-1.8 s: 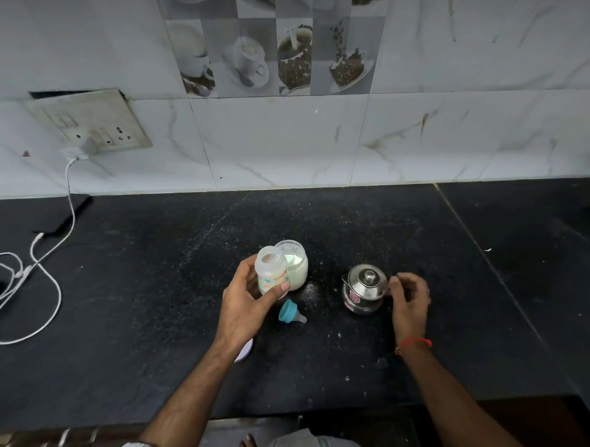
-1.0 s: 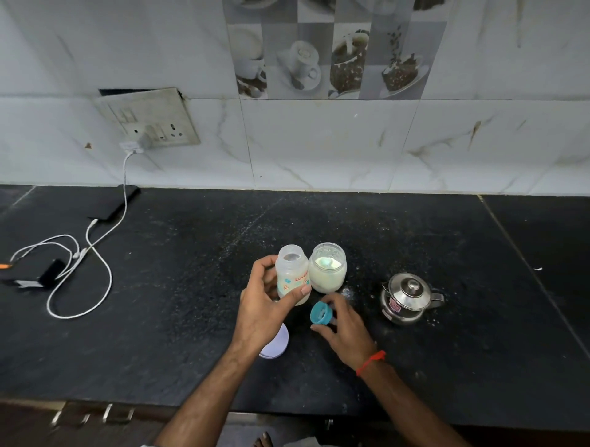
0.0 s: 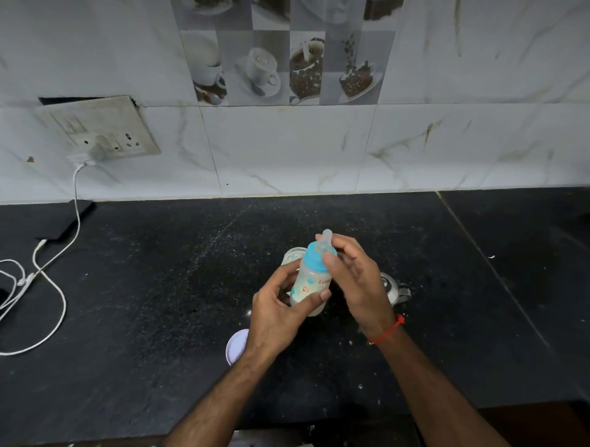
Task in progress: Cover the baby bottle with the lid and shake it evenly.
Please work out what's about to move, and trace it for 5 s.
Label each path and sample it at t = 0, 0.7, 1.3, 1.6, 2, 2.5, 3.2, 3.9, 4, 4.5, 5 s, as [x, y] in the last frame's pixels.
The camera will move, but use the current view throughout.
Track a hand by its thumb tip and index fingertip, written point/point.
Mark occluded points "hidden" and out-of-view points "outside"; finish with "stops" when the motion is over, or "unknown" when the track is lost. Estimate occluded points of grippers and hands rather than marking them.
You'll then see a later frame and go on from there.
printed clear baby bottle: [311, 284] [355, 274] [368, 286] [370, 286] [356, 286] [313, 277] [283, 272] [308, 273] [315, 271] [329, 261] [336, 253]
blue bottle cap with nipple: [320, 253] [373, 239] [396, 246] [405, 244] [379, 247] [325, 236] [292, 235] [320, 237] [330, 239] [340, 222] [353, 221]
left hand: [327, 292]/[307, 257] [373, 279]/[346, 246] [376, 291]/[352, 256] [376, 291]/[354, 255] [369, 290]/[343, 254] [319, 279]/[305, 246] [287, 273]/[283, 235] [311, 277]/[309, 239] [314, 275]/[318, 241] [333, 258]/[336, 238] [346, 256]/[336, 225]
right hand: [325, 255]/[321, 237] [358, 256]/[362, 214] [388, 254]/[379, 230] [398, 251]/[392, 230] [365, 261]/[376, 235] [333, 237]/[325, 216] [317, 229]/[319, 207] [310, 254]/[330, 219] [318, 256]/[320, 206] [325, 237]/[316, 223] [328, 220]/[331, 221]

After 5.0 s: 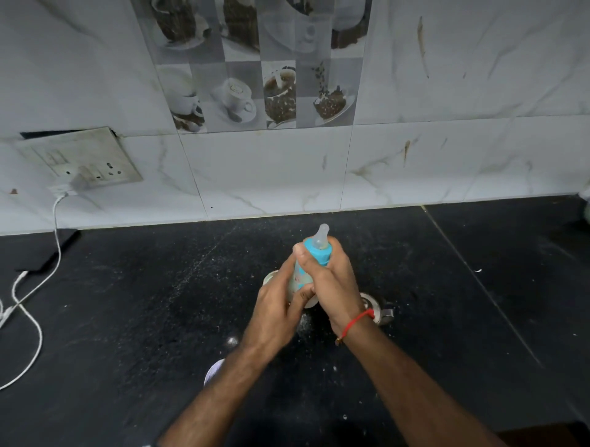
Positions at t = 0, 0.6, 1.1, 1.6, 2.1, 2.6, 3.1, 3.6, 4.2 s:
printed clear baby bottle: [306, 278] [329, 239] [313, 264] [313, 269] [322, 253] [315, 264] [324, 257] [335, 250] [302, 257]
blue bottle cap with nipple: [318, 247] [364, 208] [334, 230] [340, 234] [354, 223] [343, 228] [355, 222] [369, 221] [326, 223]
left hand: [316, 282]/[307, 249] [276, 265]/[261, 236] [272, 255]/[260, 230] [264, 254]/[250, 225] [266, 253]/[255, 226] [264, 250]/[254, 225] [267, 251]/[258, 226] [270, 252]/[266, 229] [310, 274]/[299, 238]
right hand: [294, 247]/[301, 245] [341, 201]/[341, 206] [321, 224]/[322, 224] [322, 228]/[322, 231] [334, 215]/[333, 219] [324, 222]/[326, 223] [338, 214]/[337, 218] [351, 209]/[352, 213] [313, 248]/[321, 203]

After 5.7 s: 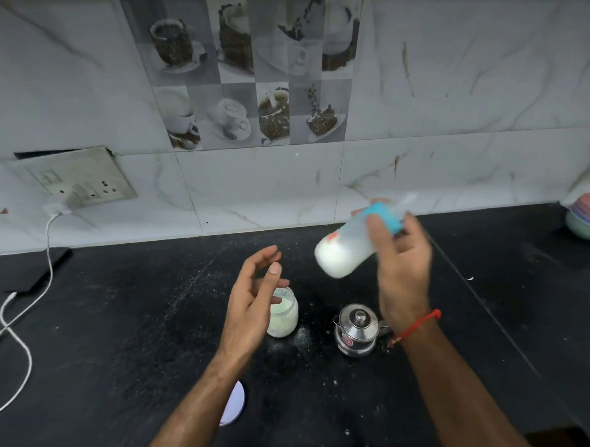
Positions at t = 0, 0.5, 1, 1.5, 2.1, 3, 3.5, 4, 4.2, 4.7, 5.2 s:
printed clear baby bottle: [348, 248] [328, 268] [318, 272] [303, 280] [349, 236] [300, 276] [313, 269] [325, 259] [364, 233] [309, 272] [301, 288]
blue bottle cap with nipple: [385, 218] [355, 235] [339, 238] [329, 246] [397, 213] [316, 237] [337, 231] [359, 220] [416, 222] [341, 242] [320, 250]
left hand: [275, 264]/[275, 246] [282, 268]/[281, 250] [283, 267]/[282, 249] [282, 270]/[304, 265] [252, 260]/[269, 247] [270, 265]/[304, 269] [258, 264]/[276, 253] [248, 263]/[278, 255] [248, 261]/[278, 255] [299, 285]/[292, 278] [280, 284]/[297, 286]
right hand: [375, 214]/[376, 206] [344, 234]/[345, 222] [320, 241]/[326, 235] [320, 260]/[312, 234] [378, 209]/[377, 208] [319, 254]/[310, 237] [328, 229]/[333, 220] [354, 220]/[356, 213] [384, 216]/[392, 207] [321, 246]/[326, 238] [314, 264]/[307, 249]

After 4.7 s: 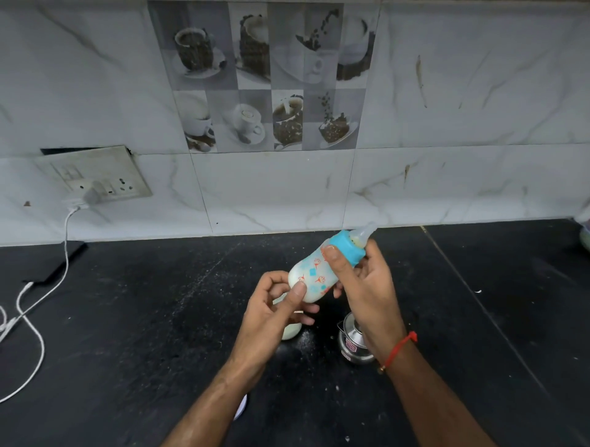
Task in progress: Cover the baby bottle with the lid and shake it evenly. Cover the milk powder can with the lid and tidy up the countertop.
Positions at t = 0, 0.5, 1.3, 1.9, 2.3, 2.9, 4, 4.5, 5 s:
printed clear baby bottle: [316, 275] [307, 290] [332, 265] [321, 282] [323, 271] [326, 295] stops
blue bottle cap with nipple: [349, 246] [328, 254] [369, 240] [338, 244] [333, 243] [328, 277] stops
glass milk powder jar: [290, 323] [290, 323] [290, 323] [290, 323] [290, 323] [290, 323] [275, 310] [231, 302] [201, 325]
round lavender jar lid: [240, 406] [240, 406] [240, 406] [240, 406] [240, 406] [240, 406] [222, 397] [271, 353] [214, 303]
left hand: [306, 286]/[299, 281] [287, 285]/[303, 288] [272, 275]/[293, 266] [297, 279]/[327, 290] [270, 284]/[283, 277] [246, 282]/[260, 282] [290, 330]/[269, 283] [263, 322]/[242, 287] [263, 335]/[237, 291]
right hand: [330, 249]/[334, 243] [321, 267]/[315, 252] [349, 245]/[351, 241] [333, 259]/[324, 243] [321, 256]/[327, 240] [319, 292]/[329, 275] [222, 432]/[216, 376] [278, 378]/[279, 335] [243, 317]/[271, 297]

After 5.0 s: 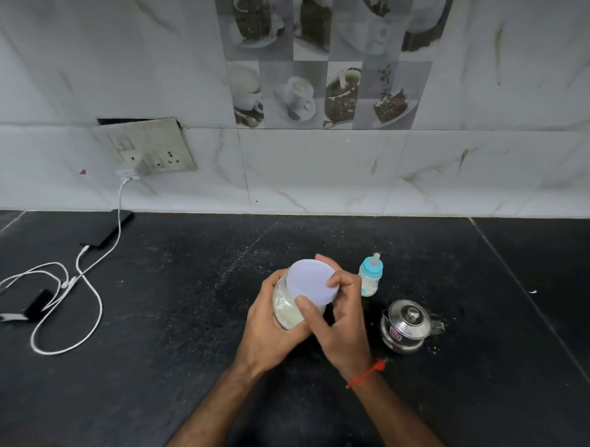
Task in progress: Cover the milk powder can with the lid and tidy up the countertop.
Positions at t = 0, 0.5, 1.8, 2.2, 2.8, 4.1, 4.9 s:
printed clear baby bottle: [369, 283] [369, 283] [369, 283] [369, 283] hidden [368, 283] [322, 274]
blue bottle cap with nipple: [372, 266] [372, 266] [372, 266] [372, 266] [372, 266] [372, 265] [324, 258]
glass milk powder jar: [294, 303] [309, 322] [333, 327] [333, 327] [340, 343] [279, 277] [274, 271]
round lavender jar lid: [312, 282] [329, 300] [357, 305] [360, 310] [378, 335] [276, 259] [272, 259]
left hand: [317, 316]/[291, 270] [330, 330]/[303, 279] [357, 340]/[325, 280] [355, 353]/[333, 283] [355, 379]/[344, 277] [299, 282]/[258, 255] [291, 284]/[257, 255]
right hand: [301, 297]/[328, 279] [308, 313]/[310, 285] [328, 322]/[343, 254] [328, 312]/[319, 282] [342, 347]/[333, 297] [363, 282]/[376, 254] [316, 277]/[322, 256]

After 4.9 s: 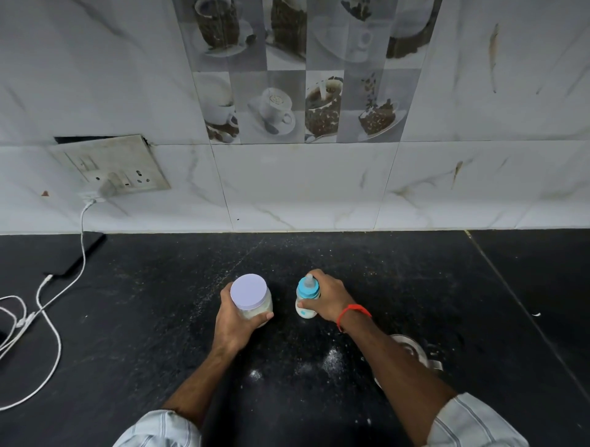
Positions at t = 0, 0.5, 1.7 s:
small steel kettle: [406, 358] [406, 358] [353, 309]
left hand: [272, 317]/[235, 284] [273, 327]/[221, 289] [257, 338]/[223, 300]
right hand: [299, 308]/[306, 283] [334, 318]/[349, 270] [341, 312]/[348, 279]

